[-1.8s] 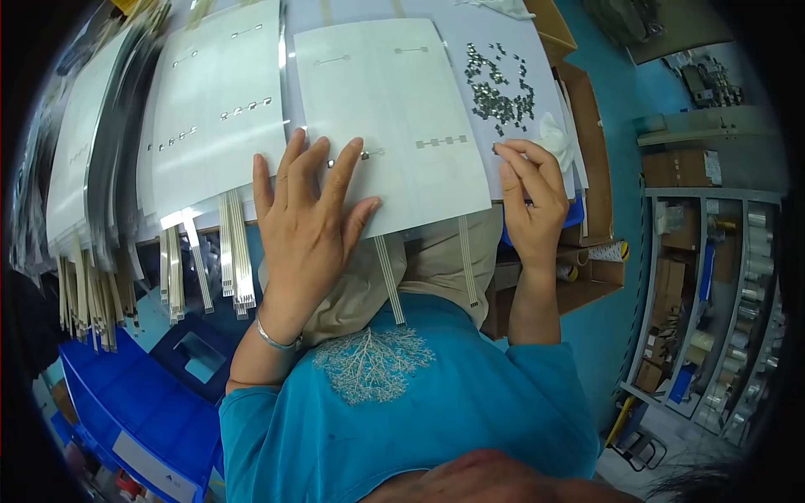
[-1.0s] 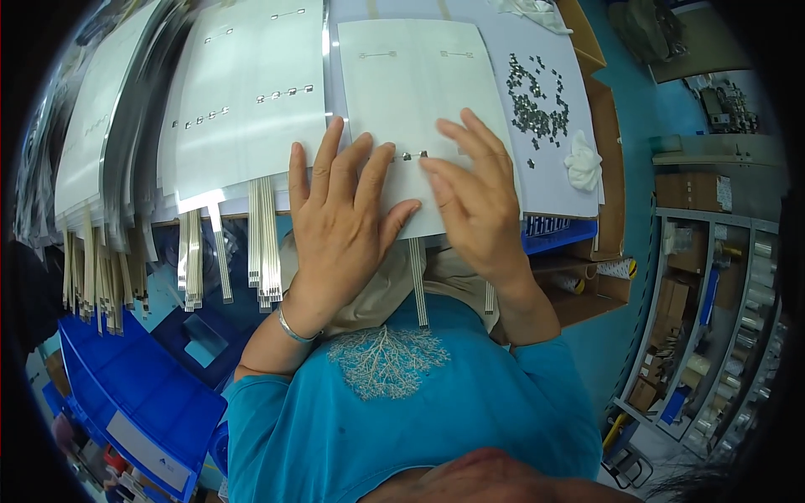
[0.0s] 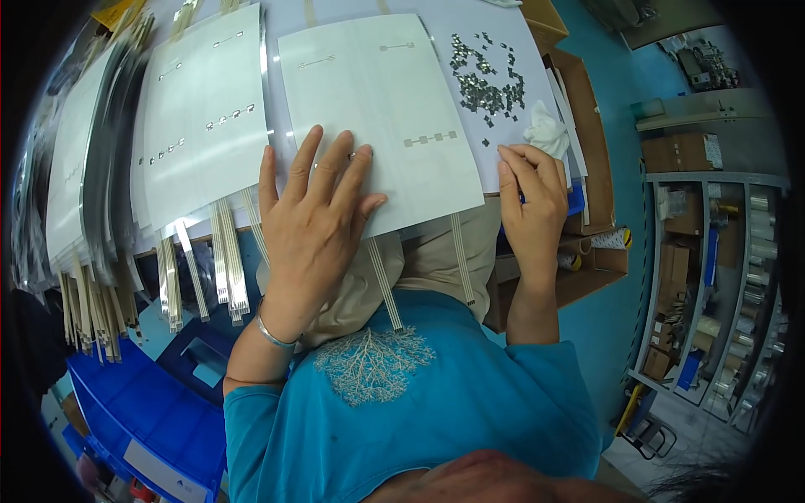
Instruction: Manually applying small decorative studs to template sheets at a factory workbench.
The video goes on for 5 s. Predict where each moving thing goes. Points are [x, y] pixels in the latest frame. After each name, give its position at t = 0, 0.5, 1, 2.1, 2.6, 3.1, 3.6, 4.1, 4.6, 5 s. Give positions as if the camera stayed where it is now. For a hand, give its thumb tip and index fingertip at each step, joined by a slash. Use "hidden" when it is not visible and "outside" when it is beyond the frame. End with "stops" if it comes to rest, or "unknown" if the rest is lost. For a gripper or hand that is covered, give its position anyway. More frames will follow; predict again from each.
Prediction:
small metal stud: [485, 142] [412, 141] [413, 142] hidden hidden hidden hidden hidden hidden hidden
small metal stud: hidden hidden [488, 143] [472, 141] [419, 144] hidden hidden hidden hidden hidden
small metal stud: hidden hidden hidden hidden hidden [487, 145] [487, 145] [437, 147] stops
left hand: [375, 194]/[365, 148] [384, 196]/[361, 146] [375, 194]/[367, 138] [408, 191]/[407, 142] [407, 187]/[405, 144] [424, 187]/[414, 141] [426, 194]/[414, 147] [424, 200]/[412, 144] stops
right hand: [503, 163]/[502, 148] [428, 157]/[419, 139] [496, 151]/[493, 130] [493, 158]/[484, 137] [453, 156]/[431, 142] [498, 157]/[498, 142] [508, 162]/[508, 146] [465, 166]/[451, 145] [452, 174]/[446, 151] [446, 175]/[443, 153]

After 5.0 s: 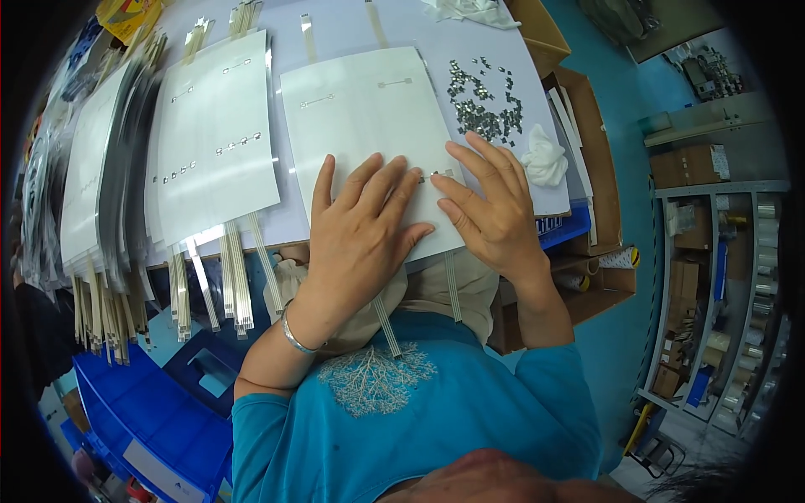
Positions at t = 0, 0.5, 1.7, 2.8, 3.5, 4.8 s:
white template sheet with ribbon tails: [376, 151] [376, 151] [376, 151] [376, 151] [376, 151] [377, 167]
small metal stud: [434, 176] [437, 176] hidden hidden hidden [450, 196]
small metal stud: hidden hidden [486, 176] [452, 183] [459, 191] [459, 191]
left hand: [423, 226]/[412, 171] [425, 226]/[415, 170] [433, 229]/[429, 178] unknown
right hand: [446, 202]/[442, 180] [452, 195]/[447, 174] [490, 188]/[490, 172] [475, 198]/[454, 181] [457, 201]/[451, 177] [460, 205]/[458, 194]

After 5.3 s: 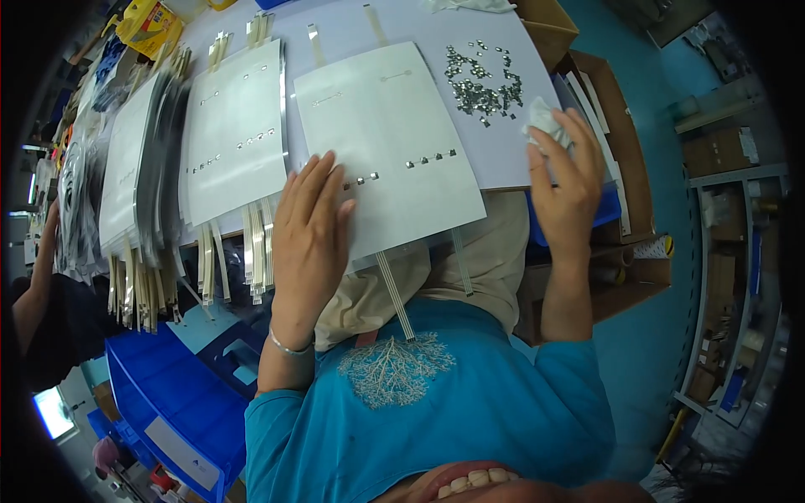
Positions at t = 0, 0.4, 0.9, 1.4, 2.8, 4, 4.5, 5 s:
white template sheet with ribbon tails: [385, 146] [389, 158] [398, 186] [404, 211] [410, 208] stops
small metal stud: hidden hidden hidden hidden hidden [510, 148] [497, 136] hidden
left hand: [344, 198]/[339, 164] [403, 188]/[387, 136] [408, 202]/[397, 148] [407, 220]/[398, 175] [418, 208]/[404, 154] [426, 177]/[418, 135] [432, 179]/[417, 135] [428, 180]/[409, 134]
right hand: [534, 145]/[534, 129] [501, 159]/[502, 145] [518, 163]/[513, 152] [530, 158]/[527, 144] [481, 154]/[451, 150] [509, 166]/[513, 147] [500, 159]/[499, 136] [447, 160]/[446, 138]

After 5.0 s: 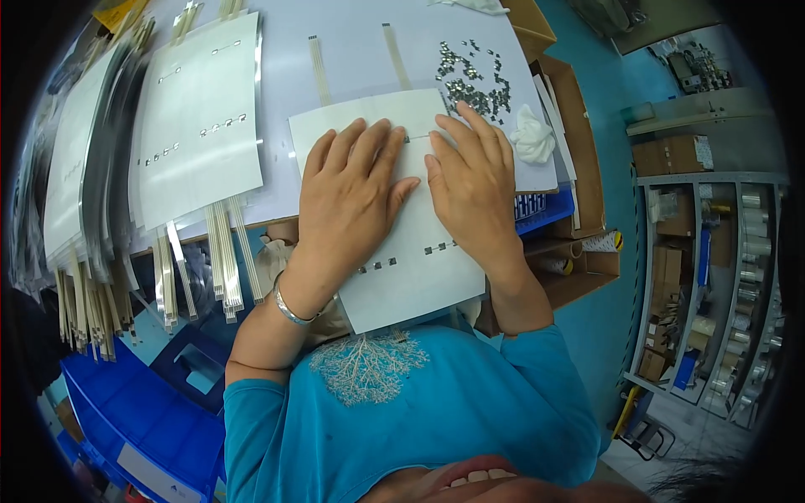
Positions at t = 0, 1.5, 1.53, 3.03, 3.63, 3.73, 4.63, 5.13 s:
left hand: [411, 179]/[396, 129] [400, 184]/[396, 129] [401, 184]/[397, 130] [367, 198]/[349, 150] [363, 193]/[344, 149] [361, 192]/[348, 147] [354, 185]/[348, 140] [346, 181]/[342, 141]
right hand: [431, 158]/[432, 136] [441, 159]/[441, 150] [443, 160]/[442, 150] [453, 151]/[445, 128] [439, 160]/[437, 126] [429, 158]/[427, 125] [500, 157]/[501, 144] [505, 155]/[504, 144]

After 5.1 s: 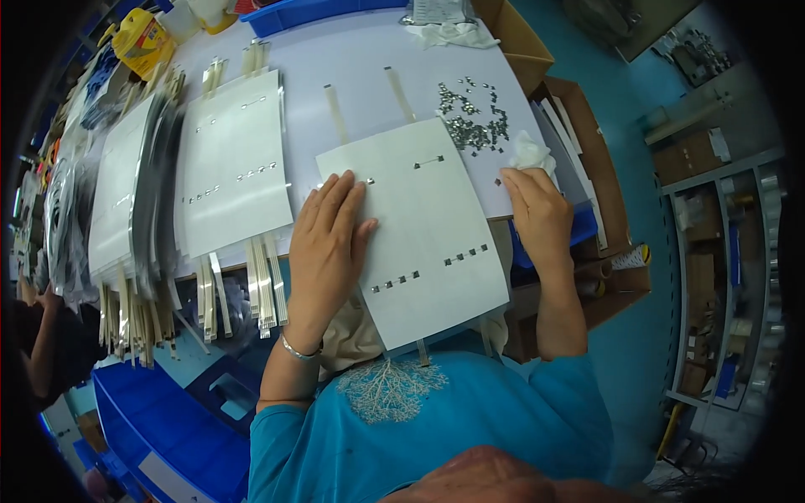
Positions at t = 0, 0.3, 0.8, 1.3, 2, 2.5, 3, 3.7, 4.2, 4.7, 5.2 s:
small metal stud: [498, 182] [498, 182] [498, 182] [447, 178] [368, 189] [371, 187] [360, 184] [355, 196] stops
left hand: [367, 218]/[361, 183] [369, 222]/[356, 192] [368, 229]/[352, 206] [371, 239]/[354, 214] [378, 239]/[357, 217] [382, 239]/[362, 215] [383, 238]/[364, 213] [381, 238]/[363, 211] [379, 237]/[361, 210] [377, 237]/[347, 197] [337, 258]/[336, 230]
right hand: [510, 181]/[508, 171] [525, 187]/[527, 176] [514, 201]/[514, 189] [470, 194]/[454, 179] [391, 195]/[374, 183] [376, 182]/[378, 177] [380, 185]/[371, 174] [382, 206]/[365, 193] [386, 209]/[357, 197] [511, 226]/[502, 210] [500, 274]/[503, 241]

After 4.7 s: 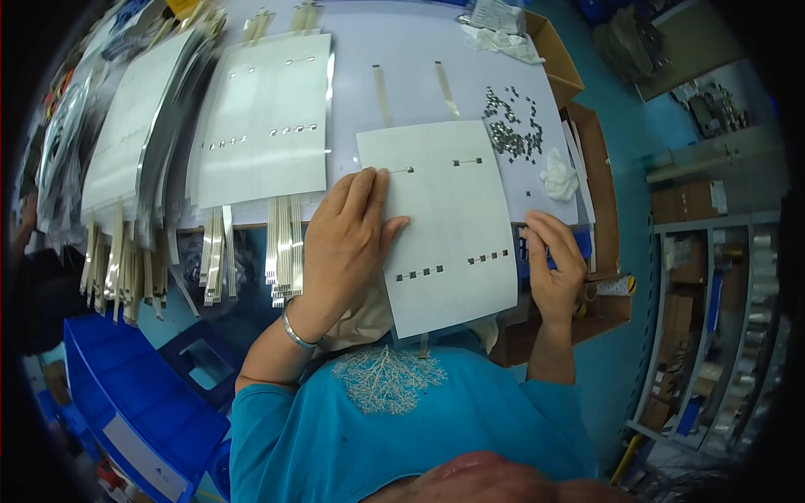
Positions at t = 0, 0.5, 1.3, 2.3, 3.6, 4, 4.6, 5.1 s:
white template sheet with ribbon tails: [439, 226] [447, 227] [270, 89] [269, 101] [190, 166] stops
white template sheet with ribbon tails: [132, 126] [132, 126] [132, 126] [132, 126] [141, 114] [138, 112] [137, 86] [332, 28]
left hand: [404, 218]/[381, 172] [363, 232]/[366, 204] [195, 114]/[193, 86] [230, 119]/[203, 103] [136, 212]/[132, 223] [124, 200]/[117, 210] [80, 173]/[76, 186] [356, 372]/[333, 359]
right hand: [532, 230]/[527, 214] [510, 274]/[518, 244] [323, 119]/[320, 97] [282, 153]/[302, 130] [354, 150]/[348, 129] [315, 132]/[304, 117] [122, 105]/[139, 124] [409, 87]/[382, 53]

